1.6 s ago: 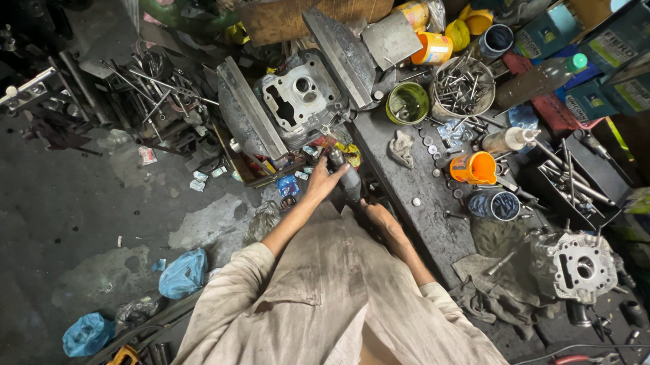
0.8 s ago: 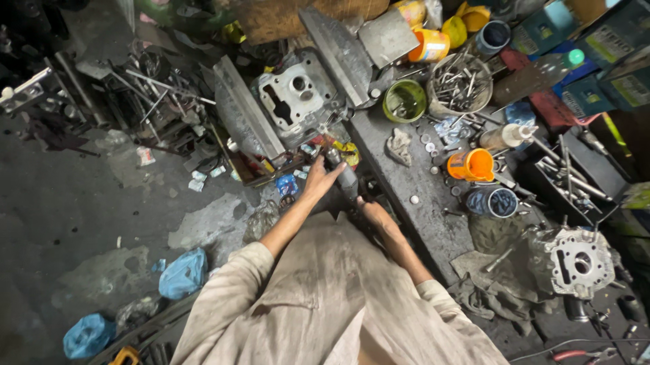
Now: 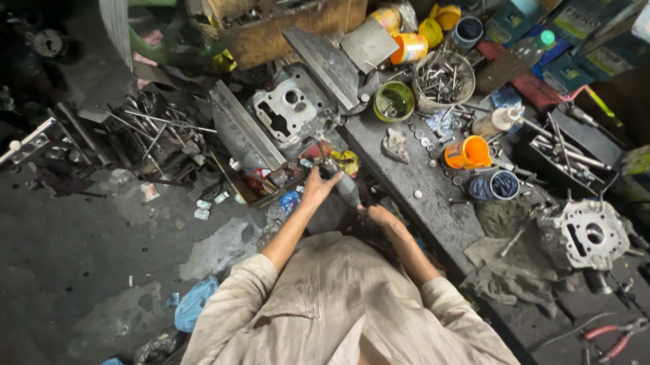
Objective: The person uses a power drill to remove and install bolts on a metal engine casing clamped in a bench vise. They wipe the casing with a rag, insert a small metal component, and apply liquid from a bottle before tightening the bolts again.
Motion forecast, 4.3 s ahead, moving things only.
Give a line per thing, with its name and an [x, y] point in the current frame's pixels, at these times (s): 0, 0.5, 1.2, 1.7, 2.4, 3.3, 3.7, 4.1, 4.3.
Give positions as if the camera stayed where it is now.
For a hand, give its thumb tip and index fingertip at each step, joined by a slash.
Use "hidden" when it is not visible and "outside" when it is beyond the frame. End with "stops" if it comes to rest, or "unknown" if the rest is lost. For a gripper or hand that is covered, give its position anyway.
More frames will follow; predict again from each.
left hand: [344, 171]/[326, 157] [347, 185]/[332, 164] [343, 192]/[329, 163] [339, 194]/[332, 165] [339, 182]/[329, 159] [351, 165]/[343, 161] [353, 168]/[345, 164] stops
right hand: [354, 202]/[357, 211] [359, 207]/[356, 212] [356, 216]/[359, 215] [358, 220]/[368, 217] [354, 204]/[348, 218] [353, 217]/[346, 215] stops

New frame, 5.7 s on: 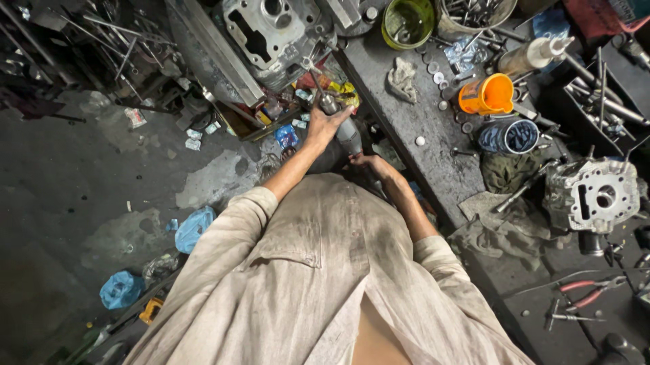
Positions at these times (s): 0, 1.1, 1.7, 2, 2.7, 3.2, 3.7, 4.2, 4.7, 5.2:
grey power drill: [346, 130] [341, 134] [342, 134] [344, 134] [343, 133] [343, 138] [392, 189] [473, 202] [490, 194] [498, 192]
left hand: [353, 108]/[338, 96] [345, 104]/[335, 101] [347, 105]/[330, 89] [348, 106]/[331, 90] [346, 103]/[336, 100] [348, 113]/[336, 99] [369, 160]/[407, 119] [350, 108]/[423, 112] [335, 96]/[411, 109] [332, 118]/[398, 119]
right hand: [353, 159]/[346, 159] [346, 158]/[340, 157] [346, 157]/[340, 156] [346, 158]/[340, 154] [348, 159]/[340, 156] [345, 162]/[339, 161] [392, 212]/[389, 199] [435, 242]/[442, 240] [456, 234]/[484, 219] [366, 181]/[382, 153]

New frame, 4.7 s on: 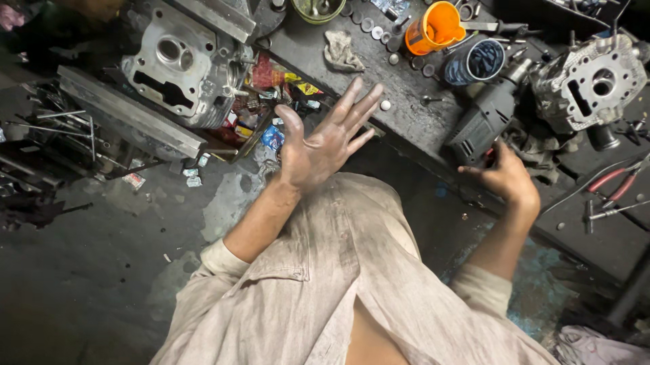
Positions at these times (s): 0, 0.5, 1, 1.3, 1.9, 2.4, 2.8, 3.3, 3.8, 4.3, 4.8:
left hand: [273, 109]/[358, 82] [280, 130]/[353, 94] [246, 128]/[331, 99] [239, 126]/[320, 104] [318, 152]/[330, 135] [288, 133]/[282, 125] [267, 114]/[263, 103] [277, 106]/[268, 93] [283, 112]/[277, 100] [290, 104]/[279, 90] [289, 102]/[280, 88]
right hand: [465, 172]/[489, 146] [347, 168]/[348, 137] [316, 168]/[307, 138] [309, 166]/[296, 142] [323, 143]/[314, 137] [282, 89]/[283, 92] [282, 79]/[277, 76] [280, 78]/[267, 81] [276, 83]/[265, 87] [289, 78]/[277, 84] [296, 85]/[282, 96]

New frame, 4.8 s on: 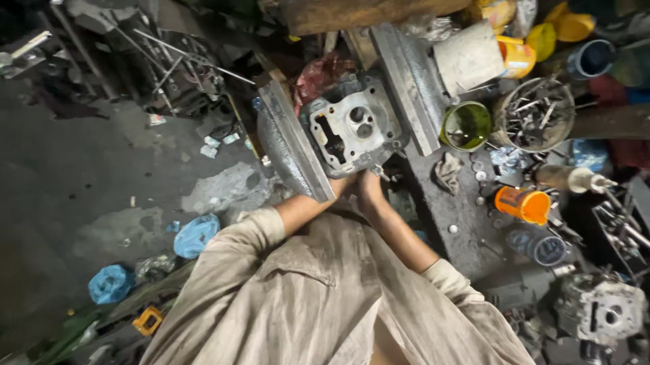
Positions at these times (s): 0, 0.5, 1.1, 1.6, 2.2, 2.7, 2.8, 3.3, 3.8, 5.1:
left hand: [357, 158]/[355, 141] [360, 161]/[358, 148] [354, 143]/[356, 130] [352, 143]/[355, 133] [322, 160]/[335, 149] [359, 141]/[363, 138] [361, 141]/[352, 129] [292, 186]/[285, 183] [210, 115]/[194, 89] [297, 109]/[292, 87]
right hand: [372, 150]/[352, 147] [371, 134]/[350, 131] [367, 142]/[350, 138] [368, 140]/[350, 135] [374, 120]/[355, 114] [371, 138]/[354, 131] [368, 144]/[350, 137] [364, 146]/[362, 146] [350, 154]/[354, 143] [352, 195]/[350, 187]

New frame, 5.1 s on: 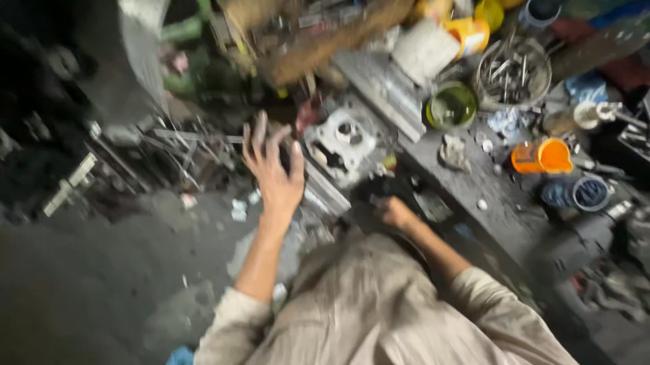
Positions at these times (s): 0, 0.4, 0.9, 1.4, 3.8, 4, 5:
large grey-green rag: [606, 291] [606, 291] [606, 291] [606, 291] [577, 268] [552, 245] hidden
thin metal engine valve: hidden [469, 146] [384, 150] hidden [437, 217] [447, 214] hidden
left hand: [296, 144]/[285, 127] [288, 146]/[278, 134] [309, 142]/[304, 135] [344, 158]/[346, 128] [413, 219]/[426, 201] [425, 220]/[439, 201] [469, 173]/[481, 144]
right hand: [378, 210]/[373, 202] [454, 157]/[460, 152] [405, 154]/[390, 148] [382, 153]/[371, 151] outside [563, 275]/[586, 275] outside

